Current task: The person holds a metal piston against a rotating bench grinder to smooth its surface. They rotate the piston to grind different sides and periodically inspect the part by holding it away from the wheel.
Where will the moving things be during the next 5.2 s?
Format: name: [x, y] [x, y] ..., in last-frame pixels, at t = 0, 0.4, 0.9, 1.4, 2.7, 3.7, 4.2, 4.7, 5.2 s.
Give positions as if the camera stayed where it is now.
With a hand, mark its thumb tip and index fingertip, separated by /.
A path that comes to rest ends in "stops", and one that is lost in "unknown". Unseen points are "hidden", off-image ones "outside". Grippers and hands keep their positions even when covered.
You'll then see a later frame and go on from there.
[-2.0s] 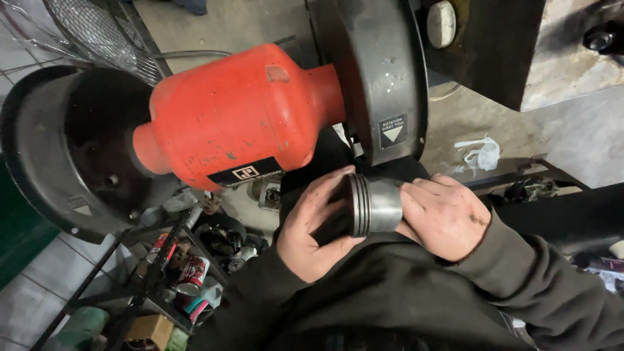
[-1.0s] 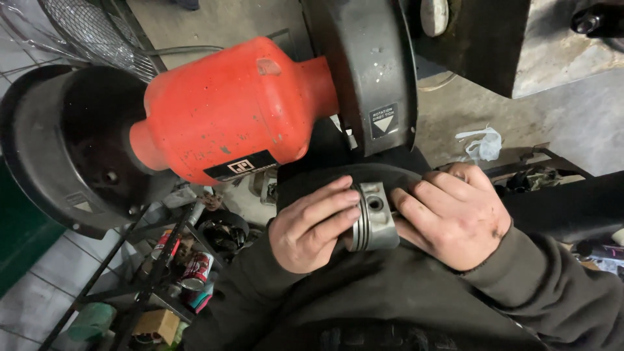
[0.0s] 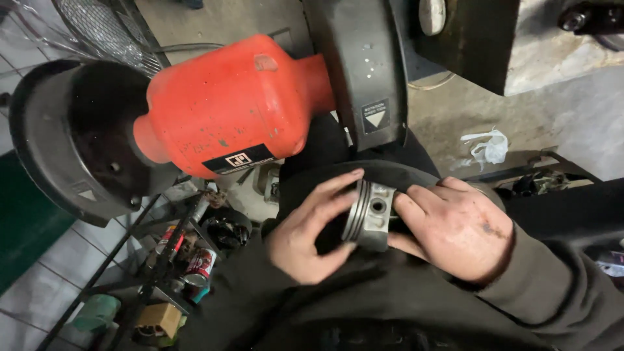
metal piston with connecting rod: [371, 215] [366, 253] [396, 323] [544, 346] [373, 167] [373, 145] [363, 147] [355, 150] [342, 153]
left hand: [343, 240]/[359, 204] [350, 291]/[367, 212] outside/[384, 260] outside [380, 173]/[360, 160] [357, 139]/[355, 141] [345, 138]/[351, 141] [342, 139]/[349, 157] [320, 142]/[333, 157]
right hand: [391, 245]/[404, 211] [446, 278]/[435, 244] outside/[461, 313] [462, 302]/[459, 256] [403, 175]/[381, 205] [400, 138]/[357, 168] [384, 135]/[343, 168] [371, 134]/[329, 172] [359, 143]/[334, 187]

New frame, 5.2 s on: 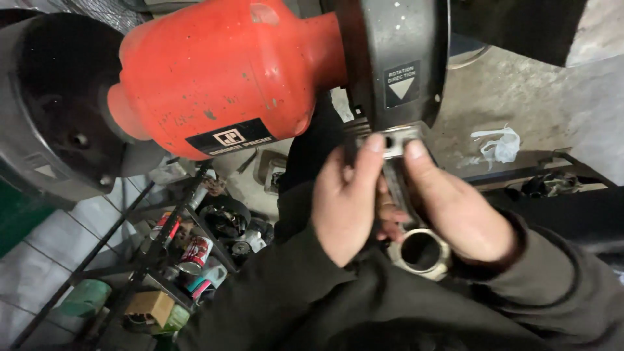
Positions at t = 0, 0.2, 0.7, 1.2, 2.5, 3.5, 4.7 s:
metal piston with connecting rod: [394, 156] [396, 157] [401, 159] [421, 155] [425, 157] [433, 152] [401, 153]
left hand: [369, 140]/[377, 159] [380, 144]/[386, 161] [384, 146]/[390, 168] [394, 141]/[406, 173] [400, 140]/[412, 181] [417, 139]/[417, 170] [388, 153]/[388, 163]
right hand: [418, 144]/[379, 196] [420, 143]/[381, 199] [428, 146]/[391, 209] [450, 141]/[404, 200] [456, 148]/[411, 203] [457, 140]/[395, 183] [432, 150]/[388, 204]

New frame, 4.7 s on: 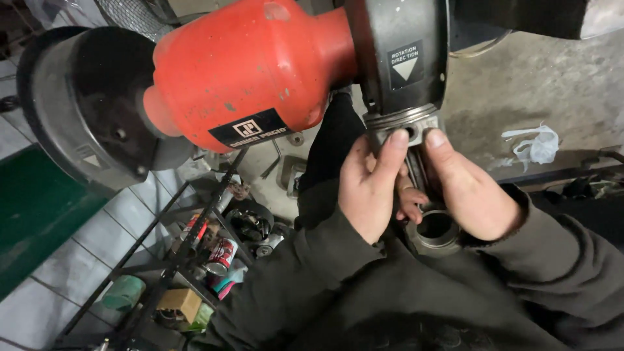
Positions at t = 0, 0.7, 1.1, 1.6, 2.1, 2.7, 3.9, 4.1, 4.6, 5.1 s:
metal piston with connecting rod: [409, 137] [396, 139] [405, 138] [395, 141] [408, 142] [408, 143] [402, 140] [416, 135] [436, 124] [457, 116]
left hand: [396, 137]/[400, 149] [373, 138]/[391, 152] [384, 142]/[397, 153] [370, 145]/[399, 156] [385, 133]/[425, 154] [387, 133]/[433, 163] [371, 142]/[428, 151] [391, 132]/[427, 146] [417, 124]/[434, 136] [437, 120]/[442, 140]
right hand: [437, 131]/[400, 186] [419, 136]/[400, 190] [429, 138]/[408, 188] [420, 141]/[408, 198] [434, 132]/[410, 195] [431, 137]/[407, 197] [425, 149]/[409, 206] [440, 137]/[420, 198] [463, 126]/[443, 193] [482, 107]/[437, 170]

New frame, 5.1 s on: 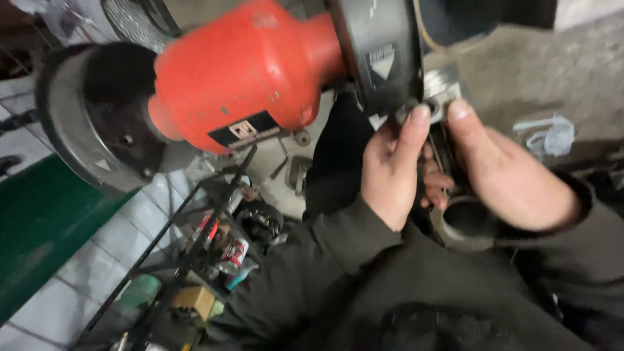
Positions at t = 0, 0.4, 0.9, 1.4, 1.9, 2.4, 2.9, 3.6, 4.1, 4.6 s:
metal piston with connecting rod: [436, 113] [509, 172] [610, 316] [586, 299] [524, 230] [420, 145] [398, 108] [396, 103] [380, 109] [377, 111]
left hand: [416, 118]/[426, 138] [506, 215]/[486, 162] outside outside [498, 327]/[498, 213] [412, 180]/[414, 144] [384, 118]/[407, 127] [380, 110]/[409, 125] [362, 119]/[386, 137] [356, 123]/[375, 139]
right hand: [457, 104]/[422, 166] [549, 188]/[476, 175] [590, 327]/[564, 244] [570, 287]/[553, 216] [595, 192]/[529, 172] [458, 149]/[406, 154] [436, 91]/[387, 123] [427, 82]/[378, 121] [406, 89]/[368, 131] [400, 92]/[362, 134]

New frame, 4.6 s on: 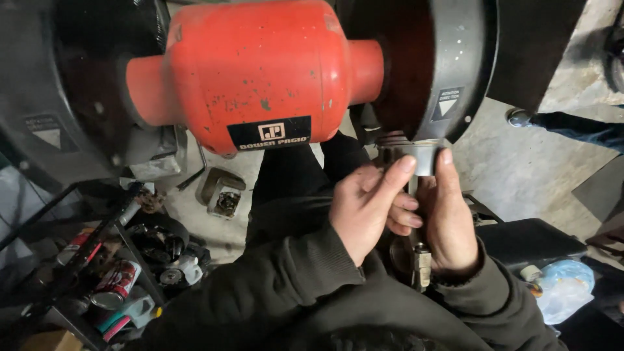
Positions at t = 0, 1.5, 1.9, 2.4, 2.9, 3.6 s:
metal piston with connecting rod: [417, 160] [416, 156] [409, 157] [410, 159] [412, 159] [433, 155]
left hand: [402, 167]/[403, 184] [405, 162]/[412, 183] [399, 163]/[410, 186] [394, 166]/[401, 188] [399, 168]/[401, 188] [418, 163]/[420, 186]
right hand: [442, 149]/[392, 176] [445, 145]/[400, 174] [439, 146]/[397, 184] [436, 150]/[392, 184] [436, 154]/[393, 185] [461, 148]/[415, 178]

